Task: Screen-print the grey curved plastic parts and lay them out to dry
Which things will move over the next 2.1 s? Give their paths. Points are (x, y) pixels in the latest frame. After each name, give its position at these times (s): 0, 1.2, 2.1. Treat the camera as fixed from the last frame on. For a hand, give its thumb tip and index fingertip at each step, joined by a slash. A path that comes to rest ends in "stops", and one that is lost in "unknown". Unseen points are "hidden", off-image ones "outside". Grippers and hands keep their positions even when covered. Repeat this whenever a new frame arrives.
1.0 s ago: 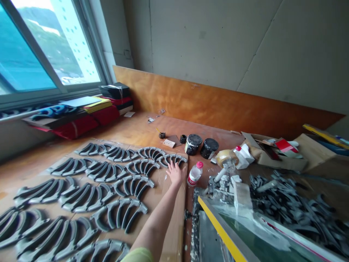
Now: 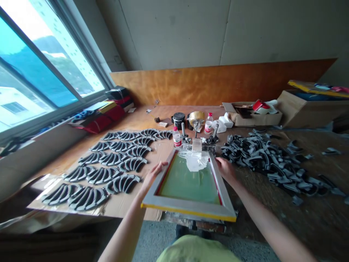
screen-printing frame with green mesh: (190, 182) (193, 188) (195, 152)
small squeegee: (197, 146) (198, 166) (193, 141)
left hand: (163, 163)/(166, 164) (170, 177)/(170, 174) (157, 144)/(165, 147)
right hand: (213, 161)/(210, 157) (203, 169)/(201, 172) (209, 168)/(209, 163)

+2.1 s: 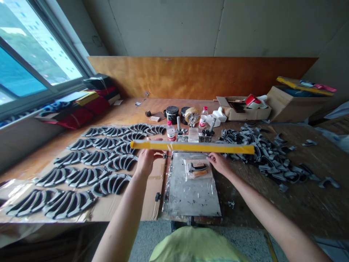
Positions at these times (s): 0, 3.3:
screen-printing frame with green mesh: (193, 147) (189, 174)
left hand: (152, 140)/(161, 143) (152, 157)/(159, 160)

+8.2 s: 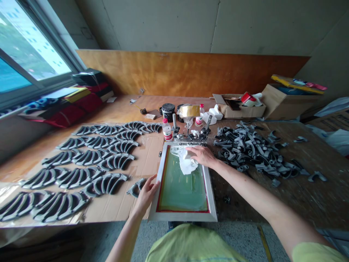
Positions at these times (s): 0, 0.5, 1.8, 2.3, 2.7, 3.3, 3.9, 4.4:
screen-printing frame with green mesh: (184, 182) (187, 152) (179, 134) (188, 133) (186, 173) (185, 182) (184, 182) (185, 174)
small squeegee: (189, 153) (190, 136) (190, 136) (190, 136) (190, 136) (188, 155) (191, 169) (191, 138)
grey curved plastic part: hidden (194, 165) (131, 201) (128, 199) (125, 195) stops
grey curved plastic part: hidden hidden (215, 155) (191, 165) hidden hidden hidden hidden
left hand: (159, 181)/(158, 176) (141, 143)/(150, 143) (133, 182)/(132, 191) (141, 132)/(149, 140) (147, 159)/(156, 163) (160, 180)/(160, 176) (160, 180)/(160, 178) (146, 159)/(156, 160)
right hand: (192, 158)/(185, 152) (207, 152)/(207, 155) (212, 157)/(209, 151) (191, 172)/(189, 163) (207, 159)/(204, 161) (192, 158)/(191, 158) (195, 168)/(190, 170) (204, 135)/(203, 129)

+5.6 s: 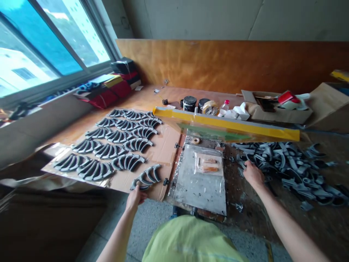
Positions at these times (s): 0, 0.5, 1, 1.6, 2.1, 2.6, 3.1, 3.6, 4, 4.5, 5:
screen-printing frame with green mesh: (219, 127) (219, 127) (219, 127) (219, 127) (195, 177) (196, 176) (196, 178) (209, 139) (220, 131) stops
small squeegee: hidden hidden hidden hidden (207, 142) (209, 164) (206, 148) (211, 129) stops
grey curved plastic part: (243, 164) (224, 162) (207, 163) (209, 162) hidden hidden hidden (211, 163) (207, 165) (133, 191) (133, 191)
right hand: (246, 169)/(243, 164) (222, 166)/(222, 163) (208, 166)/(206, 162) (215, 160)/(215, 154) (210, 146)/(208, 136) (214, 165)/(209, 168) (206, 154)/(202, 147) unknown

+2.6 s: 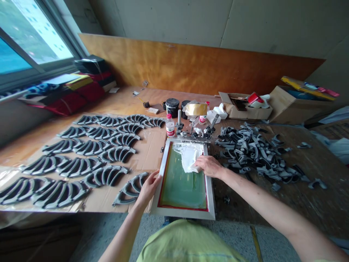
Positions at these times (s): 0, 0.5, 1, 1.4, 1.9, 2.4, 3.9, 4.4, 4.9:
screen-printing frame with green mesh: (185, 179) (185, 180) (194, 141) (203, 132) (203, 132) (203, 132) (203, 132) (203, 132) (203, 140)
small squeegee: (196, 165) (192, 150) (195, 131) stops
grey curved plastic part: (143, 178) (143, 178) (143, 178) (143, 178) (143, 178) (142, 182) (159, 130) (159, 130) hidden
grey curved plastic part: (137, 183) (137, 183) (137, 183) (137, 183) (137, 183) (136, 188) (153, 128) (153, 128) hidden
grey curved plastic part: (131, 188) (131, 188) (131, 188) (131, 188) (131, 188) (129, 194) (147, 128) (148, 127) hidden
grey curved plastic part: (123, 198) (123, 198) (123, 198) (123, 198) (123, 198) (124, 198) (146, 131) (146, 131) hidden
grey curved plastic part: hidden hidden (198, 164) (195, 167) (115, 210) (116, 209) (139, 132) (139, 131) hidden
grey curved plastic part: hidden hidden hidden hidden (228, 168) (228, 168) hidden hidden (201, 163)
left hand: (162, 176)/(161, 172) (161, 175)/(160, 171) (151, 135)/(157, 138) (177, 167)/(179, 172) (119, 205)/(127, 206) (118, 203)/(127, 208) (161, 135)/(154, 133) (160, 134)/(154, 133) (158, 144)/(157, 144)
right hand: (201, 165)/(197, 169) (193, 155)/(188, 149) unknown

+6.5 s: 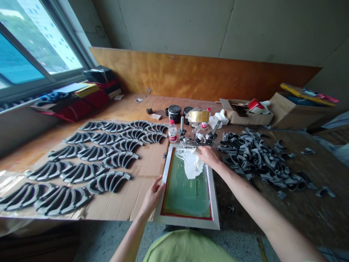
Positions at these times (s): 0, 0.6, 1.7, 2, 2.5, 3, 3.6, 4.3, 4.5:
screen-printing frame with green mesh: (188, 186) (187, 184) (202, 138) (200, 137) (200, 137) (200, 137) (195, 173) (188, 185) (188, 185)
small squeegee: (196, 152) (198, 171) hidden hidden hidden hidden (194, 141) (197, 170) (198, 171)
grey curved plastic part: hidden hidden (198, 170) (198, 168) (174, 174) (150, 180) stops
grey curved plastic part: hidden hidden hidden hidden (229, 172) (196, 171) hidden hidden hidden
left hand: (163, 183)/(163, 178) (164, 184)/(163, 179) (153, 137)/(161, 139) (174, 160)/(177, 162) unknown
right hand: (199, 155)/(200, 153) (205, 171)/(200, 174) (209, 165)/(208, 162) (200, 175)/(199, 173) (233, 173)/(229, 172) (197, 174)/(197, 175) (214, 162)/(208, 158) (203, 170)/(198, 173) (204, 170)/(199, 174)

